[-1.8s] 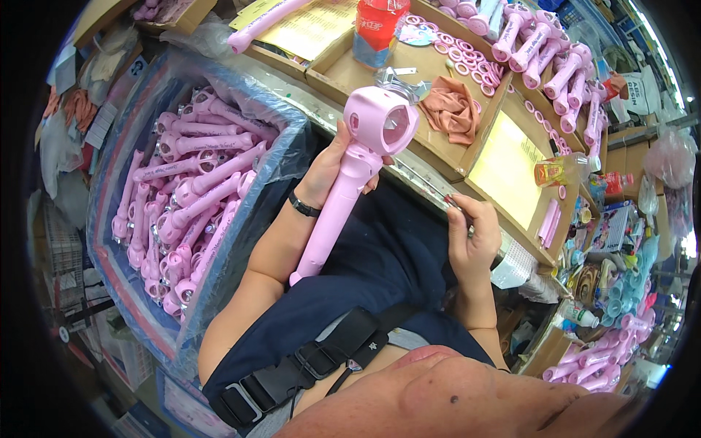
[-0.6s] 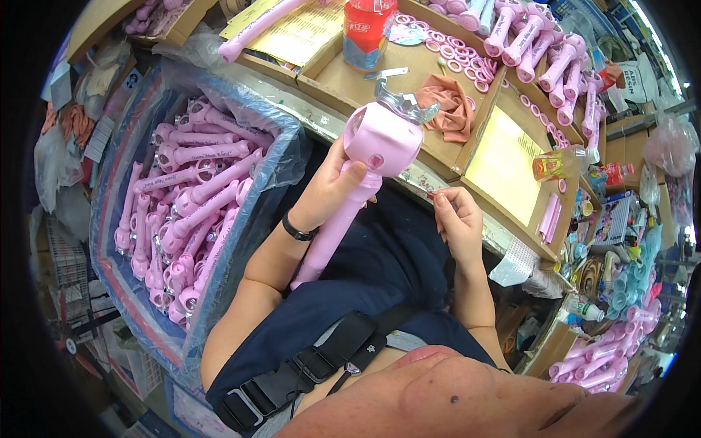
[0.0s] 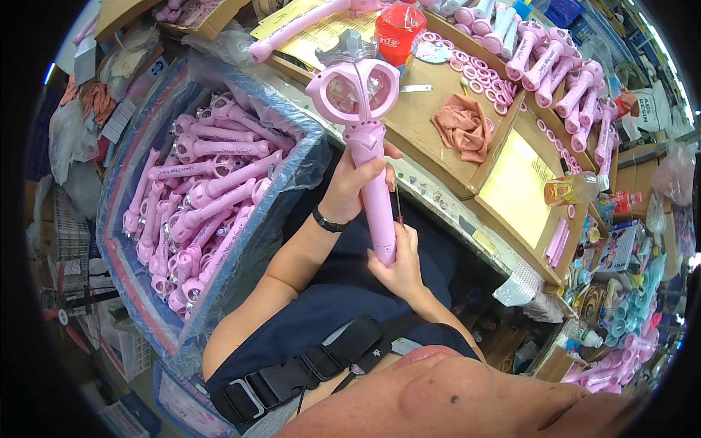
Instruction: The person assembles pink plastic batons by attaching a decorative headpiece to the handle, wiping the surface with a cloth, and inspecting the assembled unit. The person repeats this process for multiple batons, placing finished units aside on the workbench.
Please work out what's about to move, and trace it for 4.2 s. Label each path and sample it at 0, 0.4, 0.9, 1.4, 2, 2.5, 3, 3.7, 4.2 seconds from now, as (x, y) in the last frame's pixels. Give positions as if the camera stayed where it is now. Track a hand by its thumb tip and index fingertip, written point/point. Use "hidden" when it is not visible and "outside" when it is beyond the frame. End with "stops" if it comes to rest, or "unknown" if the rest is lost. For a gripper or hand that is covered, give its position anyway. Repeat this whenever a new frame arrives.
pink baton with silver crown: (369, 159) (360, 168) (354, 175) (389, 193) (373, 182) (381, 186) stops
clear bottle with yellow label and white cap: (573, 188) (573, 188) (573, 188) (573, 188) (573, 188) (569, 175) (532, 133) stops
thin metal hand tool: (399, 210) (391, 211) (507, 182) hidden hidden hidden hidden hidden hidden
left hand: (377, 160)/(382, 127) (320, 141)/(362, 120) (322, 115)/(383, 130) (377, 128)/(430, 147) (358, 121)/(409, 143) (375, 127)/(416, 152) stops
right hand: (372, 252)/(392, 220) (371, 261)/(389, 228) (501, 191)/(504, 183) (422, 156)/(456, 117) (529, 161)/(531, 153) (555, 169)/(581, 170) (516, 159)/(530, 148) (535, 164)/(538, 158) (537, 166)/(538, 157)

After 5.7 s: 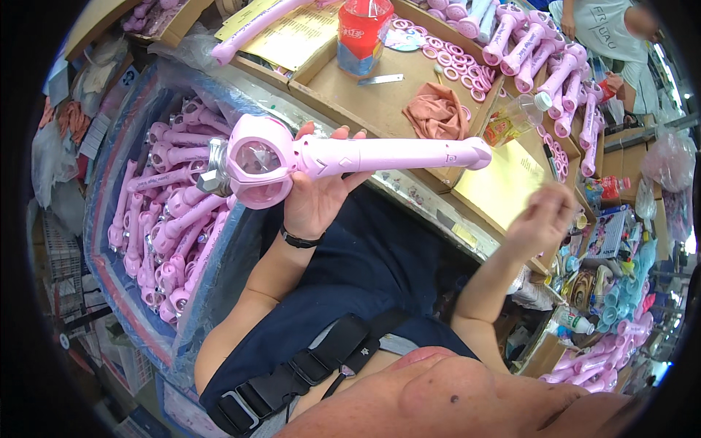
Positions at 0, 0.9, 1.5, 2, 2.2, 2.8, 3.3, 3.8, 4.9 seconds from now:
pink baton with silver crown: (345, 157) (354, 170) (353, 136) (352, 110) (400, 79) (400, 130) (603, 115) (592, 106) (591, 142)
pink baton with silver crown: (192, 217) (192, 217) (192, 217) (192, 217) (192, 217) (192, 217) (192, 217) (192, 217) (157, 228)
clear printed label sticker: hidden (425, 169) (424, 171) (399, 179) (400, 141) (403, 201) hidden hidden hidden
right hand: (553, 189)/(555, 186) (446, 167)/(451, 170) (428, 169)/(448, 168) (419, 207)/(430, 170) (387, 189)/(410, 159) (397, 249)/(399, 218) (589, 130)/(588, 136) (579, 113)/(586, 119) (454, 94)/(456, 92)

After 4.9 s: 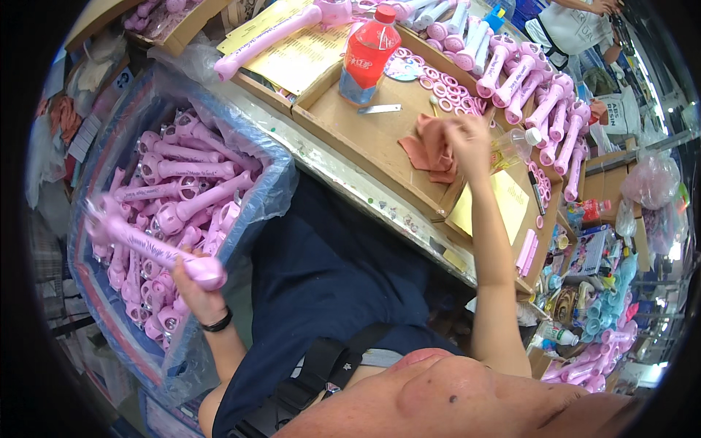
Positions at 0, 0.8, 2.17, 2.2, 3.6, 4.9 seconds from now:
pink baton with silver crown: (148, 244) (404, 206) (400, 155) (386, 155) (341, 218) (369, 266)
salmon wiping cloth: (432, 148) (430, 141) (374, 237) (377, 242) (441, 204) (458, 213)
left hand: (177, 258)/(176, 246) (387, 263)/(388, 225) (360, 212)/(343, 173) (351, 203)/(342, 167) (356, 197)/(345, 154) (365, 223)/(397, 217)
right hand: (450, 127)/(451, 124) (421, 180)/(426, 164) (361, 247)/(379, 219) (366, 247)/(383, 218) (414, 215)/(429, 191) (455, 214)/(442, 158)

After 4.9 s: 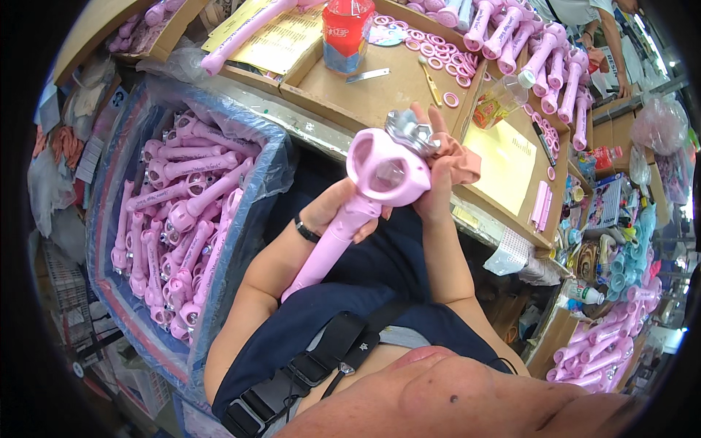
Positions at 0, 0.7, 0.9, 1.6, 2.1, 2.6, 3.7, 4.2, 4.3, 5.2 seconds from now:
pink baton with silver crown: (356, 216) (337, 205) (336, 204) (365, 225) (380, 210) (364, 221) (353, 216) (338, 196) (345, 190) (368, 178)
salmon wiping cloth: (456, 162) (428, 185) (454, 174) (444, 200) (452, 193) (440, 161) (417, 191) (430, 132) stops
small metal blade: hidden hidden hidden hidden hidden hidden hidden hidden (459, 215) (419, 163)
left hand: (358, 181)/(394, 174) (326, 148)/(375, 166) (327, 147)/(374, 158) (388, 244)/(374, 149) (389, 223)/(366, 145) (377, 227)/(373, 157) (382, 225)/(354, 146) (365, 194)/(334, 130) (373, 187)/(342, 123) (389, 186)/(359, 119)
right hand: (450, 161)/(433, 110) (425, 171)/(441, 151) (470, 165)/(466, 153) (456, 194)/(428, 148) (448, 176)/(431, 153) (446, 175)/(439, 156) (392, 195)/(398, 170) (452, 160)/(463, 153) (446, 201)/(456, 193) (411, 170)/(421, 171)

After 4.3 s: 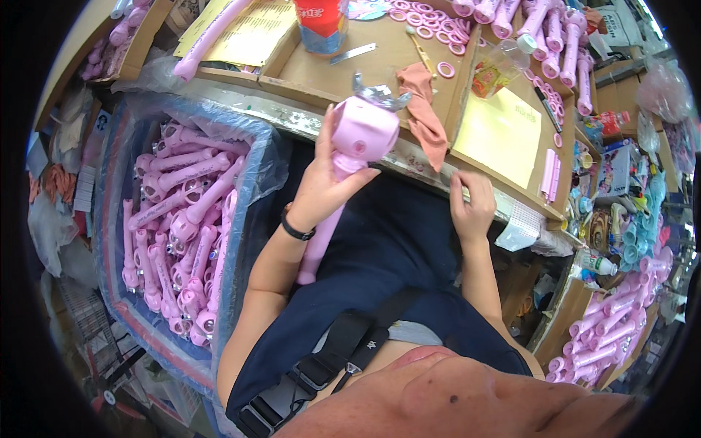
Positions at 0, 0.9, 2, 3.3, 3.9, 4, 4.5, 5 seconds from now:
pink baton with silver crown: (342, 181) (364, 167) (361, 168) (400, 229) (394, 229) (401, 233) (384, 220) (259, 185)
small metal blade: (466, 194) (417, 144) (446, 167) hidden hidden hidden hidden hidden
left hand: (371, 174)/(329, 110) (388, 171)/(347, 104) (389, 169)/(344, 103) (385, 262)/(379, 174) (379, 262)/(369, 178) (379, 268)/(369, 183) (372, 258)/(357, 173) (240, 178)/(235, 147)
right hand: (451, 180)/(460, 170) (410, 152)/(421, 152) (454, 176)/(460, 173) (439, 223)/(425, 206) (495, 177)/(456, 152) (475, 190)/(437, 174) (459, 176)/(432, 163) (515, 114)/(525, 99)

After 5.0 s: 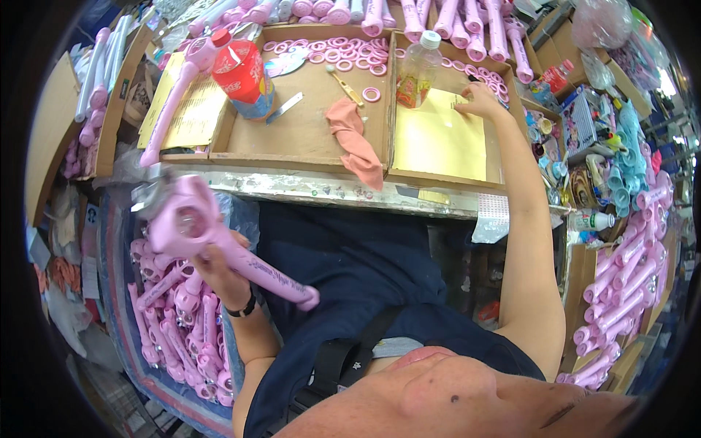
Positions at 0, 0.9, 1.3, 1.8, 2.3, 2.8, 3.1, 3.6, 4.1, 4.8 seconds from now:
pink baton with silver crown: (228, 250) (244, 219) (246, 219) (252, 230) (277, 238) (275, 243) (276, 245) (277, 248) (286, 258) (273, 130)
clear printed label sticker: hidden hidden hidden hidden (343, 187) (331, 201) (330, 199) (333, 200) (337, 202) (305, 182)
left hand: (210, 247)/(201, 221) (191, 246)/(199, 216) (206, 240)/(211, 211) (234, 254)/(231, 210) (286, 255)/(264, 222) (291, 261)/(262, 226) unknown
right hand: (459, 109)/(465, 91) (463, 102)/(462, 100) (527, 90)/(511, 74) (373, 192)/(387, 145) (372, 188)/(368, 182) (353, 195)/(352, 188) (352, 195)/(352, 188) (351, 196)/(354, 190) (341, 193)/(363, 164) (310, 234)/(319, 199)

